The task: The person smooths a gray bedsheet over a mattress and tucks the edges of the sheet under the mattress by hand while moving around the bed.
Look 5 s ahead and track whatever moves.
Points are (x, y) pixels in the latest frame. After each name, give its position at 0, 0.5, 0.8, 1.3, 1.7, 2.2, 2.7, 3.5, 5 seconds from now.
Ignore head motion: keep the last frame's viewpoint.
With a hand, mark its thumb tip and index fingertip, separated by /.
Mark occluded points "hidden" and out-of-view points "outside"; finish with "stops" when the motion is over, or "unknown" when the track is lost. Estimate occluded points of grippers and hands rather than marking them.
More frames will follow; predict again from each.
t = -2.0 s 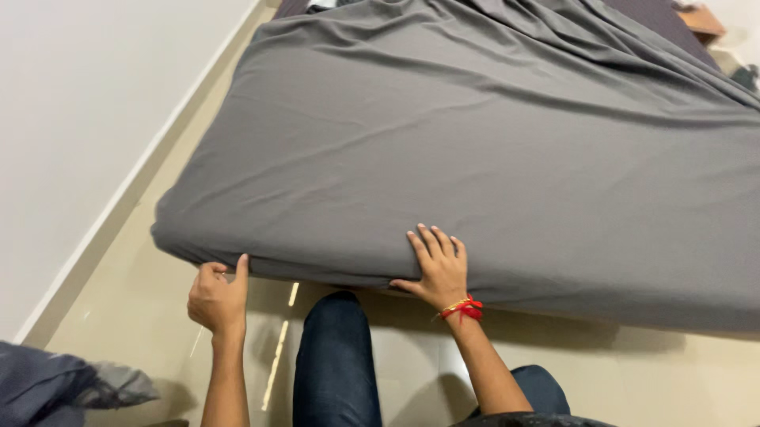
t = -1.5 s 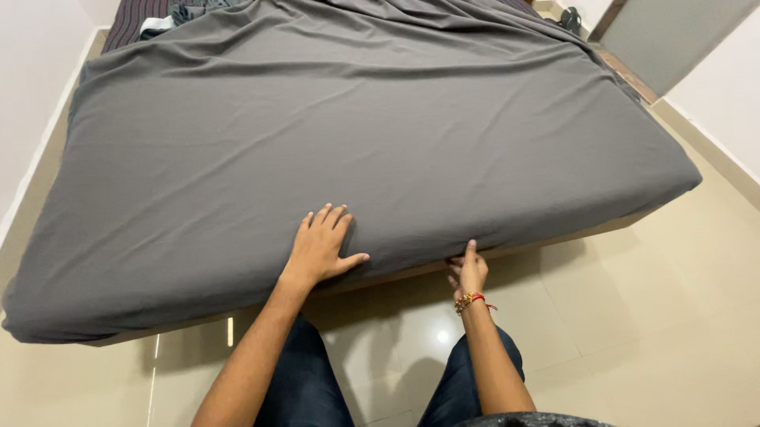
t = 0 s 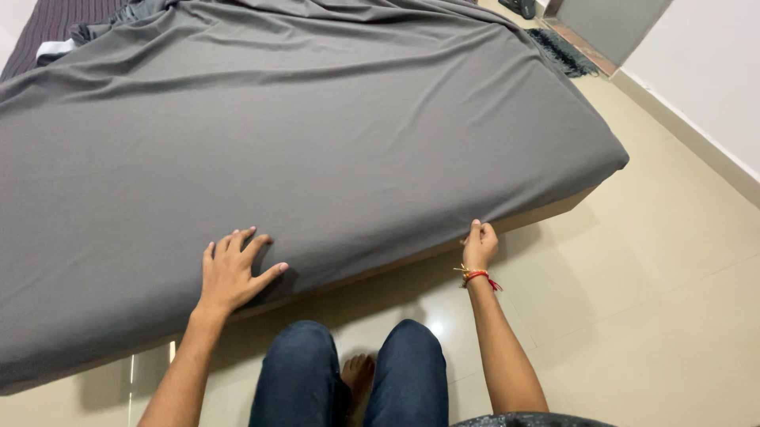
gray bedsheet: (267, 148) (295, 110) (325, 91) (366, 75) (383, 84) (347, 96) (344, 106) (371, 90) (361, 86)
left hand: (285, 267)/(267, 238) (413, 190)/(404, 164) (435, 184)/(436, 158) (440, 174)/(441, 153) (442, 176)/(441, 154) (441, 184)/(437, 154) (435, 187)/(431, 160) (473, 139)/(468, 121) (477, 139)/(469, 119)
right hand: (477, 218)/(471, 234) (487, 211)/(482, 226) (508, 188)/(501, 200) (534, 184)/(525, 197) (534, 177)/(527, 189) (556, 172)/(549, 187) (564, 166)/(557, 179) (586, 143)/(574, 157) (578, 141)/(583, 163)

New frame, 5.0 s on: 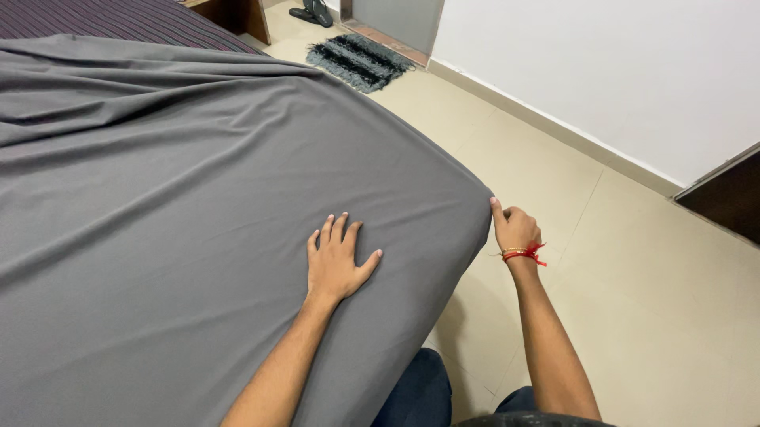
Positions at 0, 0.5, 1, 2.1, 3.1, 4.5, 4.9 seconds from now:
gray bedsheet: (184, 208) (165, 221) (55, 318) (43, 367) (100, 268) (200, 216) (218, 180)
left hand: (377, 254)/(356, 223) (377, 259)/(357, 226) (381, 403)/(383, 335) (267, 399)/(219, 357) (288, 347)/(243, 309) (278, 255)/(250, 228) (257, 225)/(219, 222)
right hand: (488, 200)/(498, 216) (438, 223)/(449, 193) (437, 220)/(449, 193) (428, 286)/(438, 249) (449, 216)/(475, 189) (430, 190)/(425, 157) (421, 182)/(411, 150)

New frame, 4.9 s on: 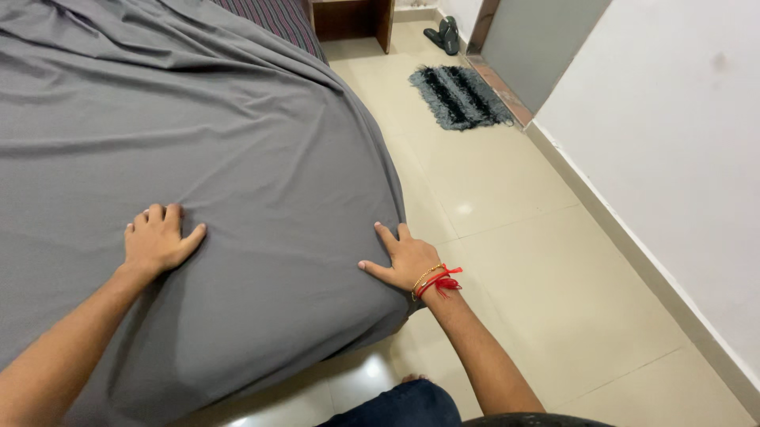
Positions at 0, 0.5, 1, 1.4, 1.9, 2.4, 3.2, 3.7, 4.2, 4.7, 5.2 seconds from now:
gray bedsheet: (160, 172) (171, 100) (162, 135) (218, 161) (238, 169) (223, 137) (181, 141) (211, 152) (184, 160) (175, 179) (183, 168)
left hand: (204, 224)/(179, 204) (262, 180)/(235, 162) (268, 167)/(242, 149) (281, 161)/(249, 154) (305, 158)/(273, 155) (309, 157)/(277, 154) (320, 158)/(289, 153) (322, 163)/(290, 158) stops
right hand: (363, 266)/(380, 225) (319, 180)/(314, 151) (335, 134)/(327, 109) (348, 134)/(340, 106) (349, 140)/(338, 111) (356, 134)/(339, 111) (339, 74)/(347, 53) (327, 113)/(309, 116) (334, 76)/(335, 76) (367, 99)/(369, 96) (370, 96)/(378, 79)

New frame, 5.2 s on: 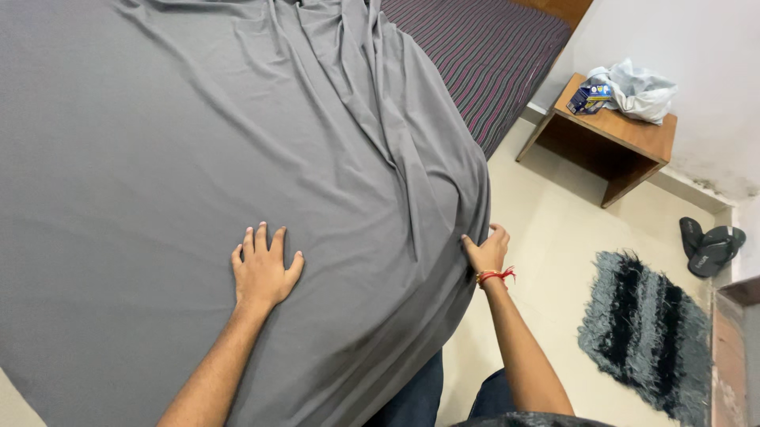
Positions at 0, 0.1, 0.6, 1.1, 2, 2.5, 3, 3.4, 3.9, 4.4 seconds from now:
gray bedsheet: (232, 172) (229, 174) (226, 175) (251, 185) (323, 125) (307, 111) (315, 124) (313, 127) (311, 118) (313, 93)
left hand: (298, 255)/(279, 228) (297, 255)/(278, 228) (297, 256)/(280, 230) (300, 259)/(284, 231) (432, 148)/(409, 140) (417, 152)/(422, 144) (419, 146)/(412, 142) (421, 147)/(413, 142) (420, 144)/(412, 139) (421, 137)/(412, 132)
right hand: (464, 232)/(493, 223) (450, 218)/(477, 207) (461, 201)/(470, 206) (442, 203)/(446, 197) (452, 139)/(463, 134) (423, 126)/(424, 137) (573, 96)/(576, 107) (546, 127)/(552, 133) (533, 105)/(550, 102) (479, 119)/(471, 123)

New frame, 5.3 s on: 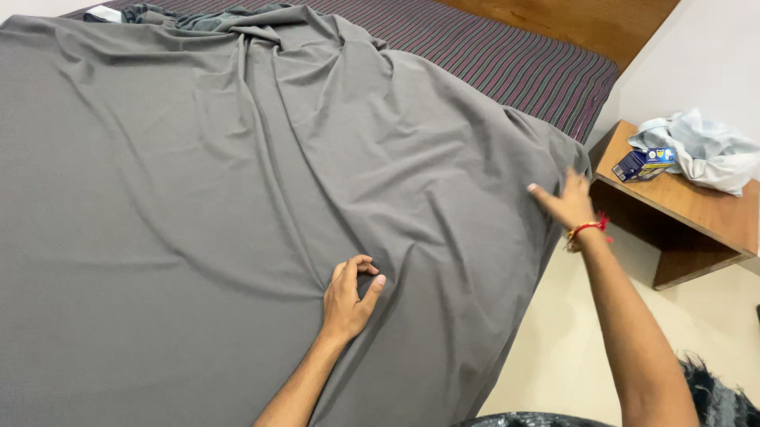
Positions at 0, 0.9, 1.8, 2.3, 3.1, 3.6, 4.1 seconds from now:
gray bedsheet: (255, 202) (250, 200) (227, 293) (156, 371) (149, 395) (175, 337) (184, 330)
left hand: (382, 277)/(370, 260) (383, 285)/(368, 263) (342, 384)/(325, 359) outside outside outside outside
right hand: (535, 188)/(575, 173) (563, 215)/(578, 213) (490, 209)/(503, 207) unknown

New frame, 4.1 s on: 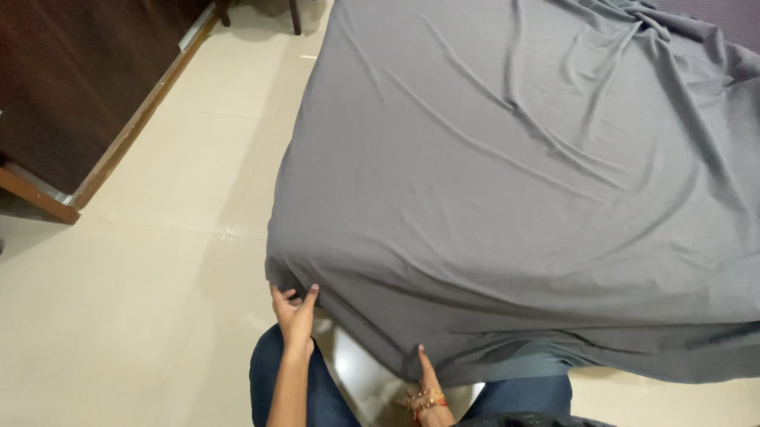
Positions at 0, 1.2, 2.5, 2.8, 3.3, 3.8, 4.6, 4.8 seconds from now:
gray bedsheet: (517, 172) (525, 168) (527, 165) (519, 167) (508, 160) (501, 156) (498, 159) (488, 150)
left hand: (317, 289)/(281, 283) (325, 298)/(318, 295) (327, 279)/(330, 274) (336, 279)/(327, 256) (323, 266)/(307, 253) (308, 268)/(308, 254) (294, 261)/(260, 250) (250, 242)/(236, 237)
right hand: (423, 346)/(422, 370) (435, 312)/(435, 301) (389, 307)/(397, 289) (383, 279)/(381, 253) (374, 292)/(381, 289) (358, 284)/(362, 264) (349, 287)/(356, 268) (344, 270)/(346, 258)

